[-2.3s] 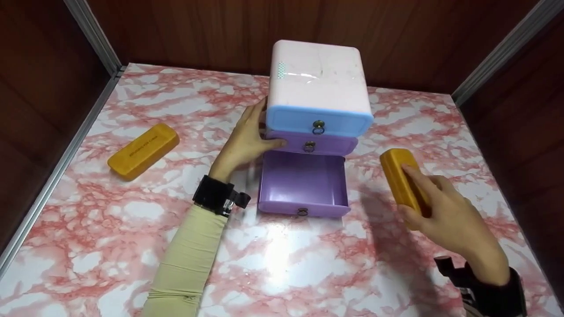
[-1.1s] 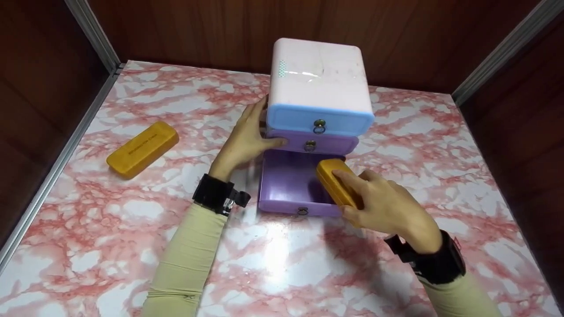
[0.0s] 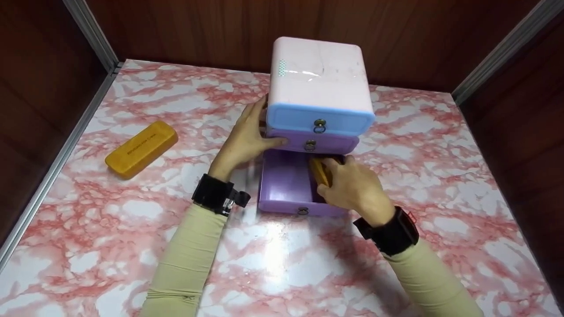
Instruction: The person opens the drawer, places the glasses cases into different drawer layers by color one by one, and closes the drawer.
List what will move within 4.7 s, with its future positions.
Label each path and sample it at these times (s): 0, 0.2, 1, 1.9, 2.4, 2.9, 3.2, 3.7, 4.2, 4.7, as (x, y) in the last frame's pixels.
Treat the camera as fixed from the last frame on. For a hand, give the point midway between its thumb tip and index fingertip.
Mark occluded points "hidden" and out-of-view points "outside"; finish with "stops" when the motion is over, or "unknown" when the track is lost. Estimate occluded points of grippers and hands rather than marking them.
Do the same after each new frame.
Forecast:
right hand: (322, 167) (324, 166) (325, 168) (324, 169) (323, 170) (323, 167) (338, 162) (369, 139) (376, 118) (354, 126)

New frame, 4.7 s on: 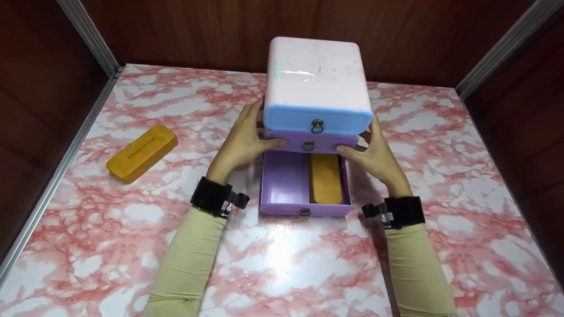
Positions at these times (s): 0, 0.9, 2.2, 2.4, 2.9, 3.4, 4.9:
left hand: (278, 117) (278, 116) (247, 105) (238, 108) (204, 118) (181, 133) (150, 155)
right hand: (353, 125) (343, 131) stops

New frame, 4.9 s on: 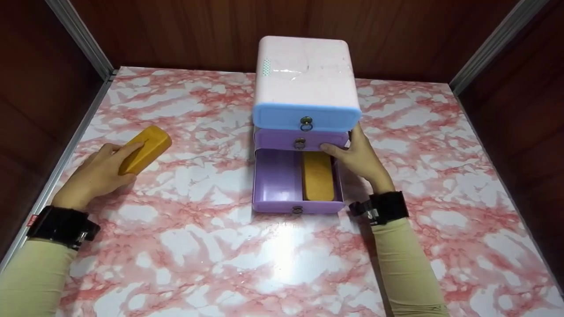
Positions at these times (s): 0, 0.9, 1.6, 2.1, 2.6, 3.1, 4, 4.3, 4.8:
yellow glasses case: (139, 153) (147, 155) (173, 155) (197, 161) (219, 171) (245, 179) (270, 176) (272, 174) (275, 171)
left hand: (144, 156) (152, 157) (175, 160) (198, 168) (221, 178) (245, 185) (271, 181) (277, 177) (280, 172)

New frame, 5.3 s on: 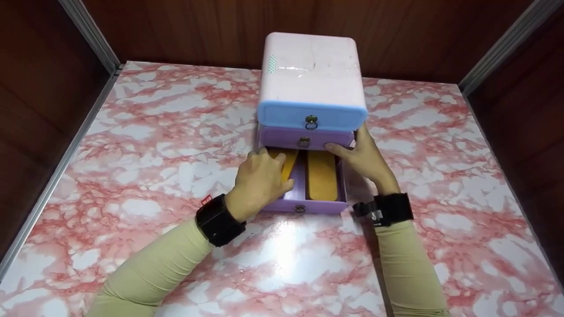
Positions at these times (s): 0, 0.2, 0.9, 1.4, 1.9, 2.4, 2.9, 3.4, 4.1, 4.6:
left hand: (290, 169) (294, 169) (300, 172) (302, 171) (301, 168) (308, 201) (301, 220) (301, 218) (306, 217) (315, 211)

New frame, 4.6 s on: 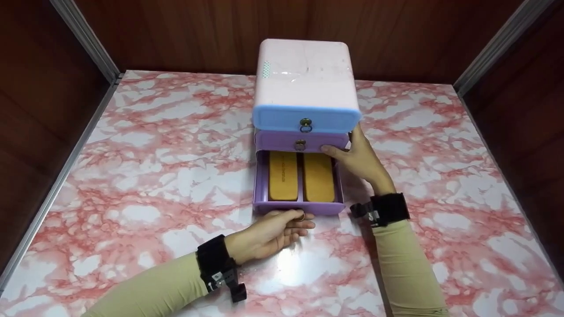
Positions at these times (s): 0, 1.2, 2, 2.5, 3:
purple plastic drawer: (299, 186) (296, 169) (297, 161) stops
left hand: (312, 213) (308, 180) (309, 164) stops

